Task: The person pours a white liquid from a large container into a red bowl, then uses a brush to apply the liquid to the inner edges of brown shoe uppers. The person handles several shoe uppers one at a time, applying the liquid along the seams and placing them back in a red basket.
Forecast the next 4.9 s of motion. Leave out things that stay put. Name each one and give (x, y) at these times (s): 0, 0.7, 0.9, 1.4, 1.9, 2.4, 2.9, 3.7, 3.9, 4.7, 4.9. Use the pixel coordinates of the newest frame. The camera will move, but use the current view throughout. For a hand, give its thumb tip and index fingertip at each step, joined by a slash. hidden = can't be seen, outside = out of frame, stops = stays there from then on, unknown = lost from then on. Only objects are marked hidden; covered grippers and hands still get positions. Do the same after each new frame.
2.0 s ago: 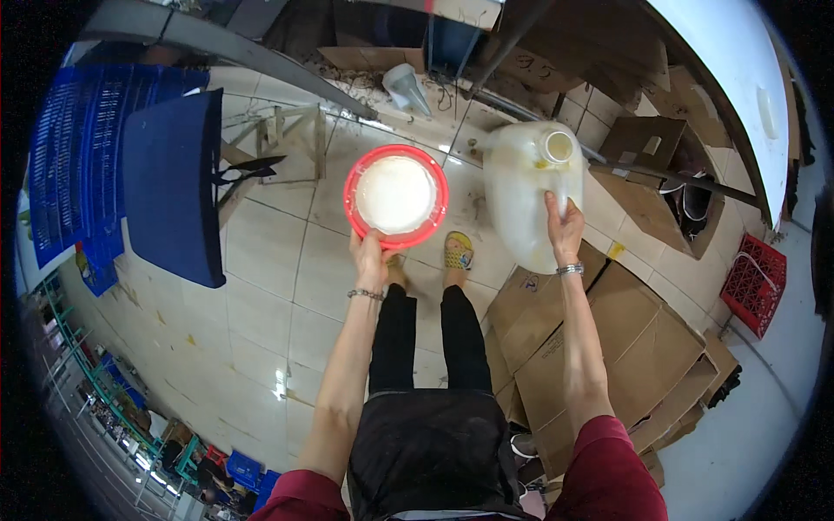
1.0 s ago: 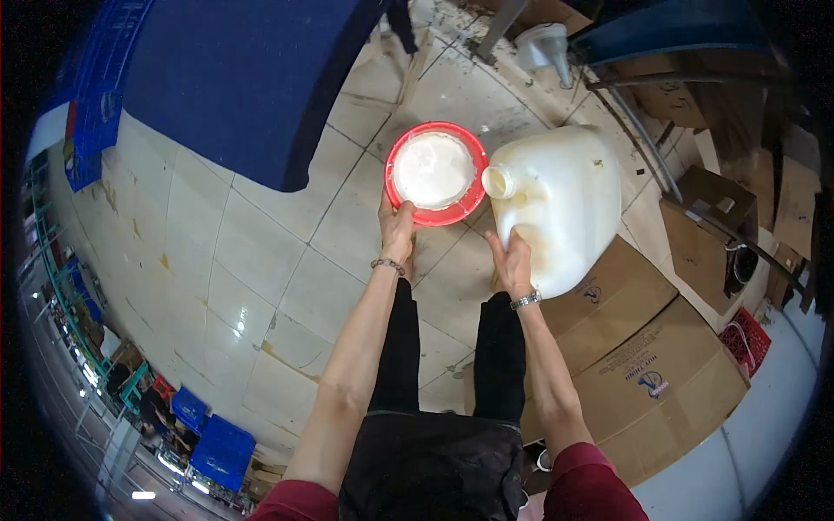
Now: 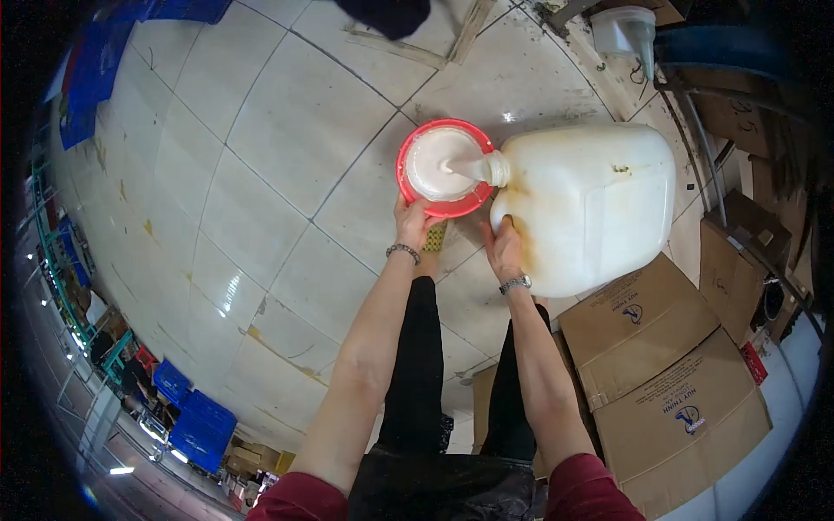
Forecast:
red bowl: (446, 168) (445, 167) (445, 169) (442, 165) (444, 164) (444, 161) (491, 167) (626, 163) (661, 171) (680, 201) (685, 195)
large white plastic jug: (585, 206) (582, 205) (581, 206) (580, 204) (581, 204) (582, 205) (625, 216) (715, 213) stops
left hand: (430, 201)/(418, 181) (429, 197)/(416, 178) (430, 198)/(416, 178) (425, 196)/(413, 176) (424, 194)/(413, 173) (421, 191)/(413, 169) (457, 204)/(448, 175) (595, 215)/(577, 161) (640, 231)/(621, 167) (651, 245)/(640, 186) (657, 242)/(645, 182)
right hand: (485, 224)/(500, 227) (481, 223)/(494, 222) (481, 224)/(493, 223) (480, 224)/(492, 220) (482, 225)/(492, 221) (484, 225)/(496, 223) (560, 255)/(570, 255) (732, 239)/(737, 229) unknown

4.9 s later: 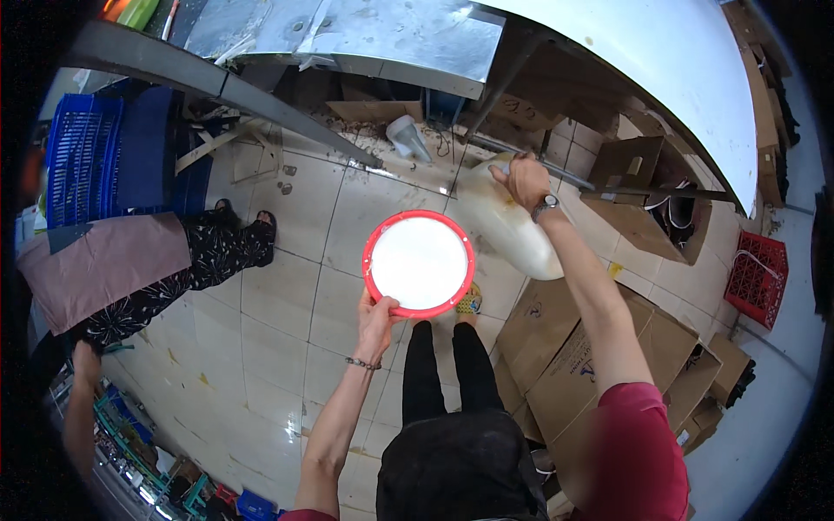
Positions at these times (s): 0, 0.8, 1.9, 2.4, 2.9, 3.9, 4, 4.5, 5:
red bowl: (418, 263) (414, 251) (420, 248) (423, 254) (422, 262) (423, 259) (422, 258) (428, 263) (443, 275)
white jug cap: (506, 169) (508, 172) (504, 173) (500, 171) (494, 170) (507, 180) (505, 181) (516, 126) (516, 126)
left hand: (395, 302)/(387, 277) (391, 289)/(383, 265) (399, 288)/(392, 264) (403, 295)/(393, 269) (402, 303)/(393, 278) (397, 297)/(390, 272) (395, 297)/(389, 270) (397, 297)/(396, 270) (404, 307)/(406, 268)
right hand: (492, 181)/(515, 168) (497, 191)/(506, 167) (508, 197)/(502, 162) (509, 190)/(490, 162) (495, 183)/(503, 158) (504, 195)/(509, 163) (504, 197)/(509, 167) (507, 276)/(526, 252) (478, 414)/(484, 404)

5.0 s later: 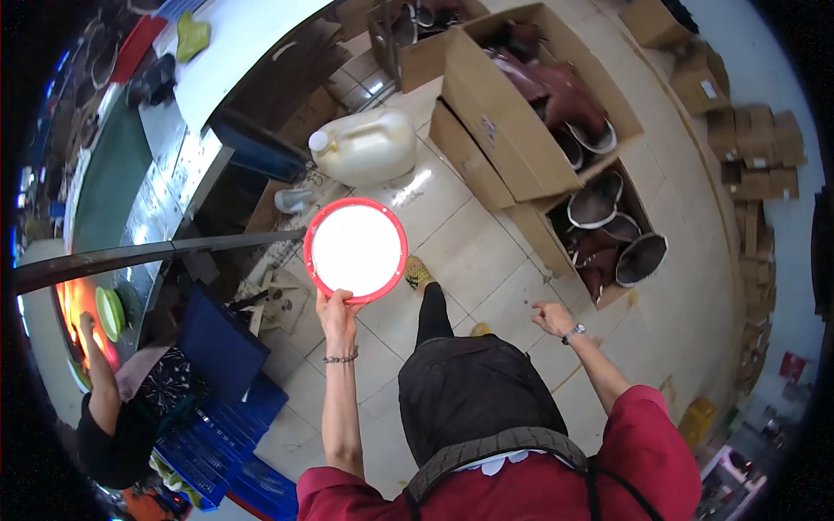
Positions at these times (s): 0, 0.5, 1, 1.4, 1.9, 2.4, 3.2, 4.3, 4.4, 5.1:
red bowl: (356, 250) (430, 262) (553, 307) (623, 299) (664, 245) (672, 155) (612, 32) outside outside outside
left hand: (348, 292)/(332, 269) (402, 301)/(395, 271) (511, 322)/(517, 299) (598, 310)/(602, 291) (647, 253)/(648, 237) (662, 177)/(653, 159) (619, 49)/(598, 39) outside outside outside
right hand: (532, 320)/(533, 308) (541, 401)/(546, 394) (497, 456)/(499, 453) (481, 470)/(481, 468) (576, 423)/(573, 423) (639, 373)/(638, 376) (686, 213)/(683, 213) (604, 5)/(603, 8) (602, 8)/(601, 10) outside

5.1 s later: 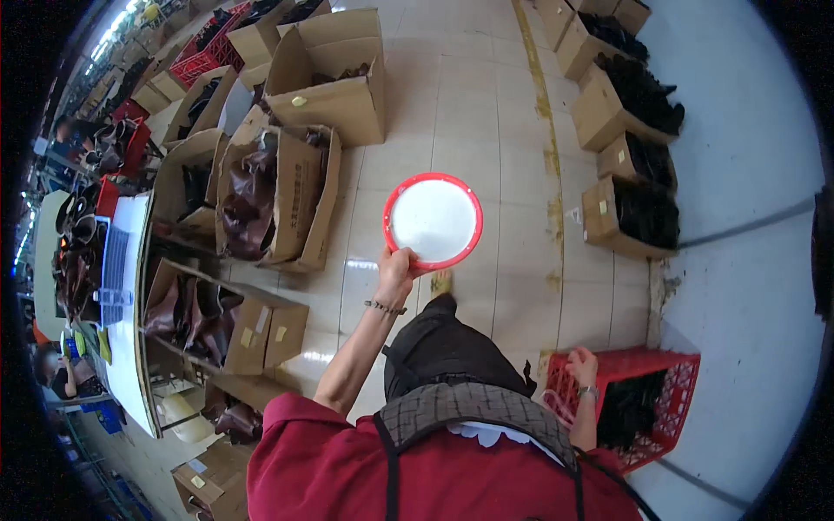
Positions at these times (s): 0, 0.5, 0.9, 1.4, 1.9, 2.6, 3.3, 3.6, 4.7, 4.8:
red bowl: (433, 221) (456, 90) (446, 34) outside outside outside (257, 5) (229, 16) (152, 75) (146, 83)
left hand: (414, 254)/(408, 235) (443, 109)/(436, 102) (439, 46)/(431, 42) (423, 5)/(415, 6) outside outside (265, 4)/(257, 11) (236, 15)/(228, 23) (158, 71)/(154, 80) (152, 79)/(148, 87)
right hand: (571, 355)/(574, 349) (560, 297)/(557, 304) (581, 147)/(581, 148) (557, 97)/(555, 102) (522, 17)/(523, 21) outside outside outside (239, 25)/(241, 26) (232, 30)/(234, 31)

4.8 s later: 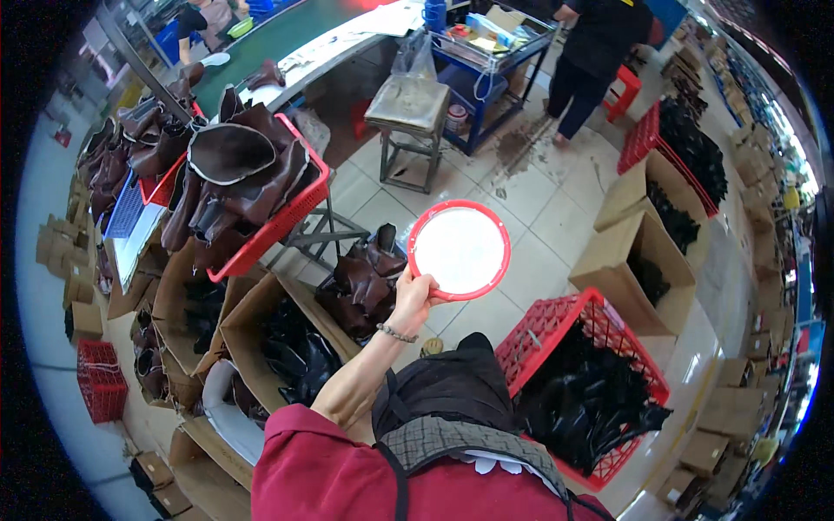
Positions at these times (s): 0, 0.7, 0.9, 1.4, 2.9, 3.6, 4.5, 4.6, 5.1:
red bowl: (459, 250) (372, 122) (356, 104) (315, 62) (302, 39) (304, 36) (315, 49) stops
small white brush with purple handle: hidden hidden hidden hidden hidden (325, 61) (356, 32) (342, 40) (343, 42)
crumpled white rag: hidden hidden hidden (344, 21) (346, 31) (351, 39) (347, 37) (338, 40) (338, 40)
left hand: (435, 283)/(430, 258) (372, 152)/(356, 146) (356, 134)/(343, 130) (314, 84)/(304, 85) (294, 55)/(293, 55) (297, 50)/(295, 51) (308, 64)/(305, 66) stops
right hand: (520, 445)/(522, 444) (565, 225)/(565, 225) (542, 202)/(541, 204) (462, 127)/(462, 130) (345, 45)/(341, 43) (335, 59)/(329, 56) (347, 37)/(351, 35) (339, 42)/(342, 40) (342, 46)/(345, 45)

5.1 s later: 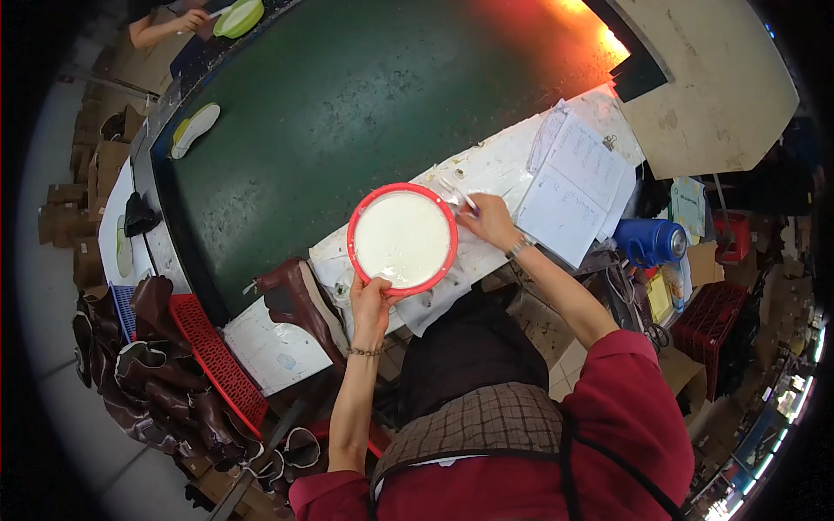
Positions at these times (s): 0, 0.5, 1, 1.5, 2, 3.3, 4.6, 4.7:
red bowl: (401, 240) (417, 231) (422, 228) stops
small white brush with purple handle: (460, 197) (496, 179) (491, 192) (495, 281) (509, 165) (241, 332) (270, 314) (274, 310)
crumpled white rag: (453, 198) (475, 174) (479, 177) (479, 177) (479, 172) (215, 336) (279, 284) (281, 287)
left hand: (386, 282)/(378, 258) (399, 274)/(389, 249) (411, 268)/(394, 241) (388, 276)/(359, 253) (362, 234)/(333, 200) (201, 336)/(206, 316) (254, 271)/(279, 258) (248, 274)/(273, 260)
right hand: (457, 216)/(464, 210) (480, 193)/(483, 190) (474, 210)/(467, 201) (468, 287)/(482, 287) (505, 178)/(514, 176) (253, 340)/(261, 332) (288, 323)/(282, 314) (293, 322)/(289, 313)

